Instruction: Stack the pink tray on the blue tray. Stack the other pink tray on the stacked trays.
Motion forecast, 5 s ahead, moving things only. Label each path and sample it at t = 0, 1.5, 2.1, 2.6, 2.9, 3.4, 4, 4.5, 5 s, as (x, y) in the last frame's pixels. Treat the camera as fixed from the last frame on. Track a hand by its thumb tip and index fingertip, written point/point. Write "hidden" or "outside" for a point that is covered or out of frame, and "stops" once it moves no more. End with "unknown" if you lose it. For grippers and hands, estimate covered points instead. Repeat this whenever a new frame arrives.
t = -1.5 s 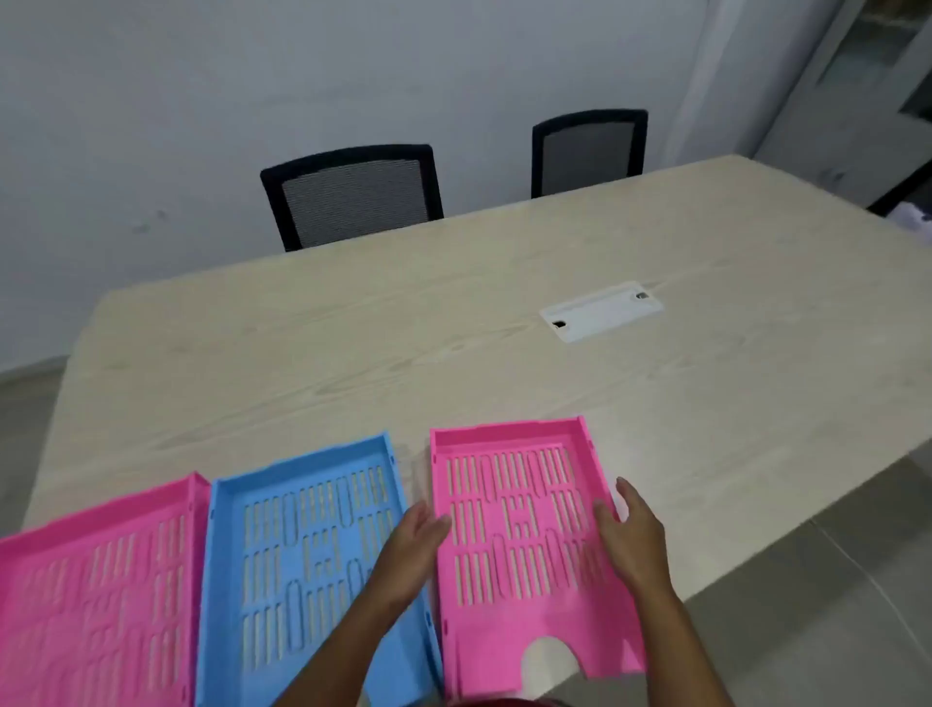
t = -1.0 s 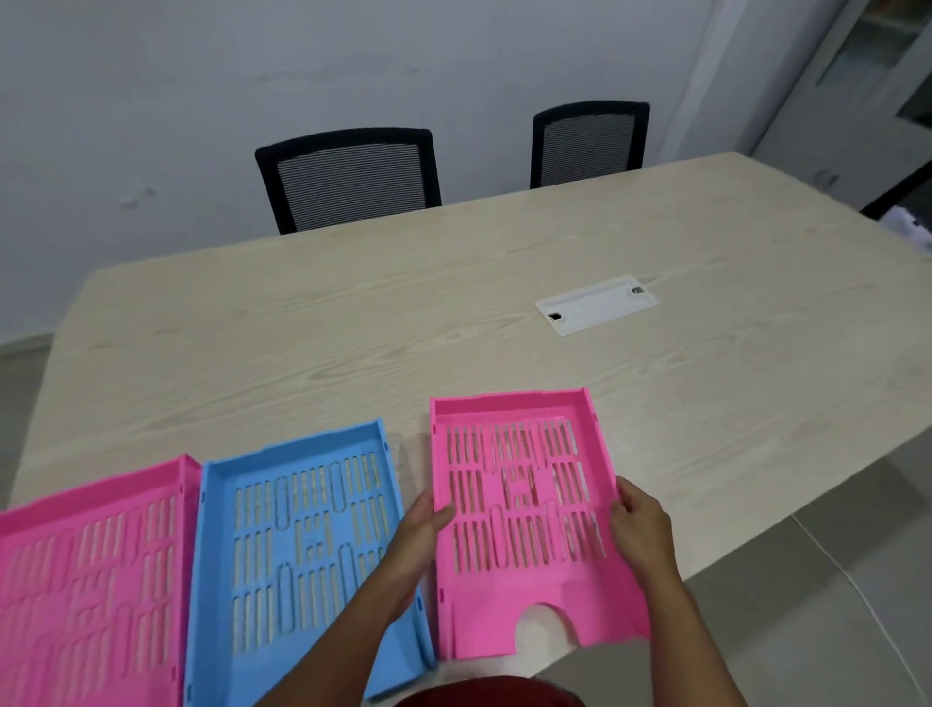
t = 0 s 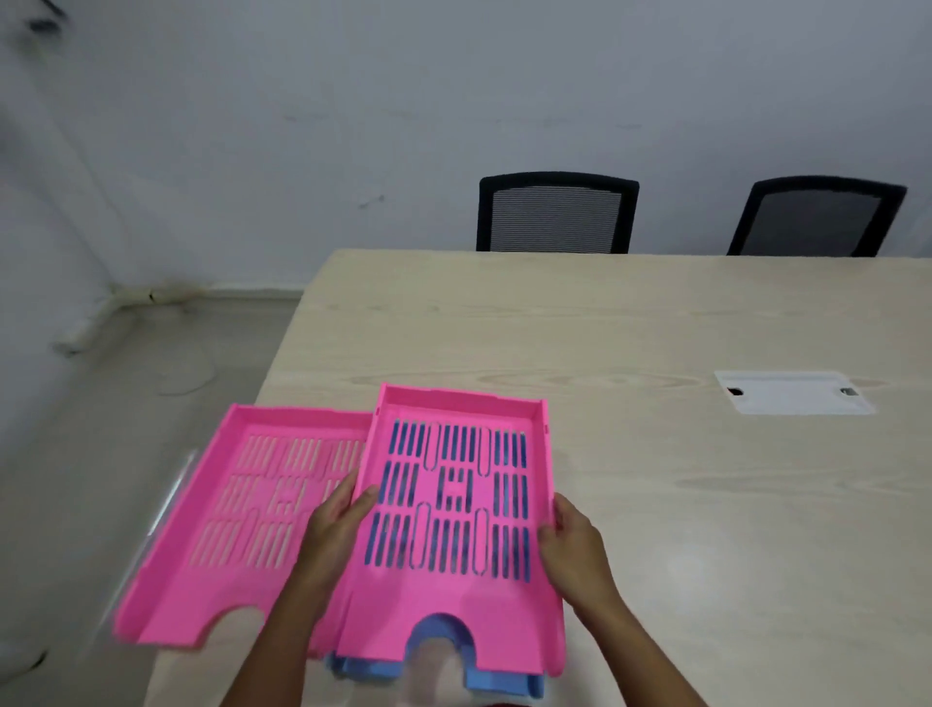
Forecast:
pink plastic tray: (453, 507) (500, 511) (507, 508) stops
pink plastic tray: (277, 510) (277, 510) (277, 510) (277, 510) (277, 510) (268, 505) (446, 462) (506, 486) (507, 492)
left hand: (376, 491)/(361, 467) (415, 515)/(413, 479) (396, 528)/(390, 497) (227, 517)/(235, 492) (142, 530)/(140, 500) (164, 538)/(148, 535) (341, 487)/(327, 485) (415, 522)/(407, 515) (420, 517)/(414, 503)
right hand: (550, 531)/(531, 517) (599, 509)/(575, 503) (599, 496)/(594, 471) (410, 494)/(405, 472) (331, 525)/(361, 491) (329, 516)/(311, 486) (543, 485)/(551, 457) (612, 502)/(601, 476) (620, 521)/(609, 500)

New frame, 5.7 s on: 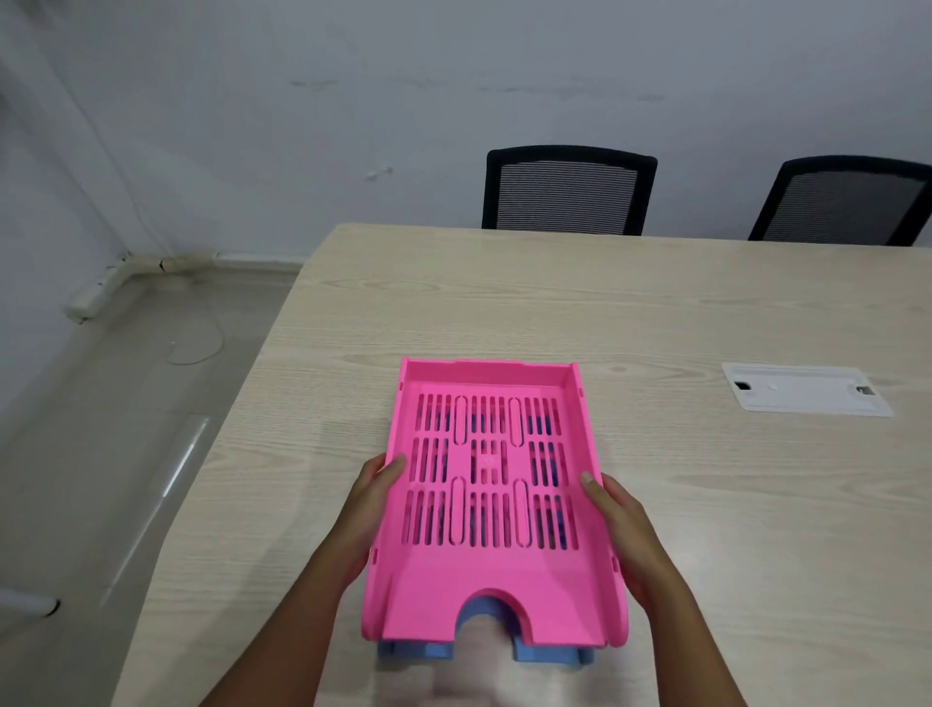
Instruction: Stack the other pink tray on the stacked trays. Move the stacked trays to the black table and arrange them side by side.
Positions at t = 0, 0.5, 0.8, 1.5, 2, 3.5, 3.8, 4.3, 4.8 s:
pink plastic tray: (489, 494) (487, 488) (426, 501) outside outside outside outside stops
pink plastic tray: (489, 481) (486, 477) (423, 491) outside outside outside outside outside outside
blue plastic tray: (488, 513) (486, 508) (431, 520) outside outside outside outside stops
left hand: (403, 452)/(396, 449) (403, 458)/(420, 462) (329, 506)/(356, 508) outside outside outside unknown
right hand: (581, 474)/(566, 472) (585, 460)/(552, 471) (517, 461)/(488, 480) outside outside outside outside outside outside

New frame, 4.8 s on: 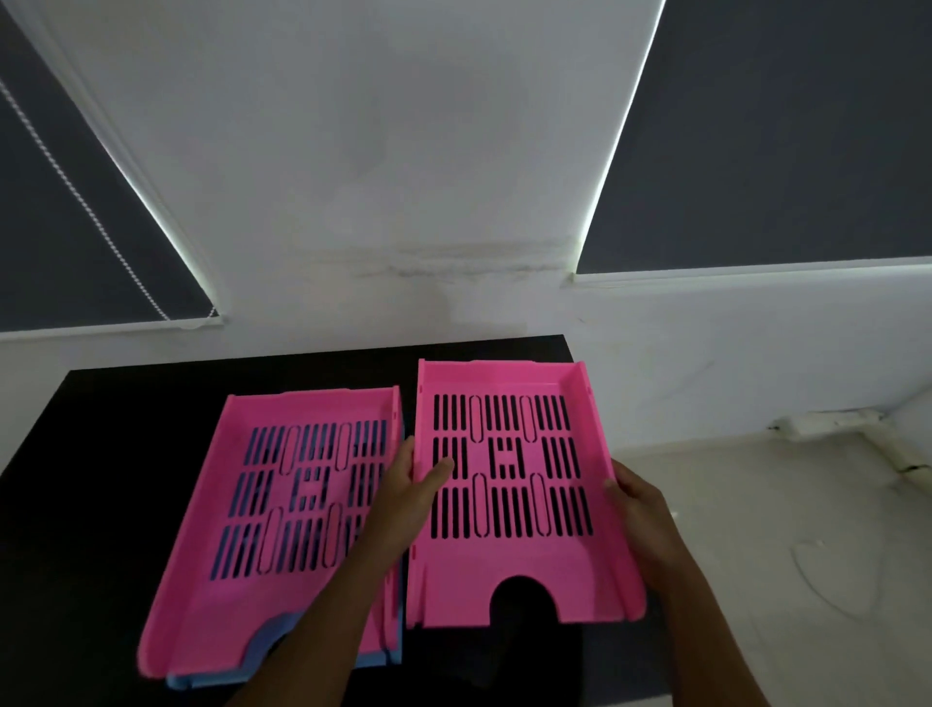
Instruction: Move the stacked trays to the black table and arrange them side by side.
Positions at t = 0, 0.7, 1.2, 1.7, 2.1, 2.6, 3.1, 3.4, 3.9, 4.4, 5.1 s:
pink plastic tray: (304, 507) (304, 507) (304, 507) (304, 507) (274, 492) (108, 519) (103, 544) (107, 542) (107, 542) (126, 537) (134, 532)
pink plastic tray: (508, 475) (509, 494) (508, 495) (508, 495) (508, 495) (508, 495) (508, 495) (508, 495) (508, 495) (492, 504) (488, 494)
left hand: (450, 455)/(420, 428) (466, 479)/(429, 461) (432, 472)/(420, 444) (158, 487)/(142, 455) (157, 507)/(171, 483) outside outside (1, 539)/outside (207, 561)/(169, 504) (204, 558)/(176, 510) (208, 548)/(185, 505)
right hand: (602, 476)/(578, 466) (586, 484)/(569, 471) (538, 461)/(545, 435) (373, 499)/(370, 472) (341, 484)/(318, 469) (141, 506)/(133, 493) (137, 538)/(130, 512) (193, 504)/(211, 479) (383, 542)/(403, 528) (392, 536)/(391, 545) (389, 537)/(381, 546)

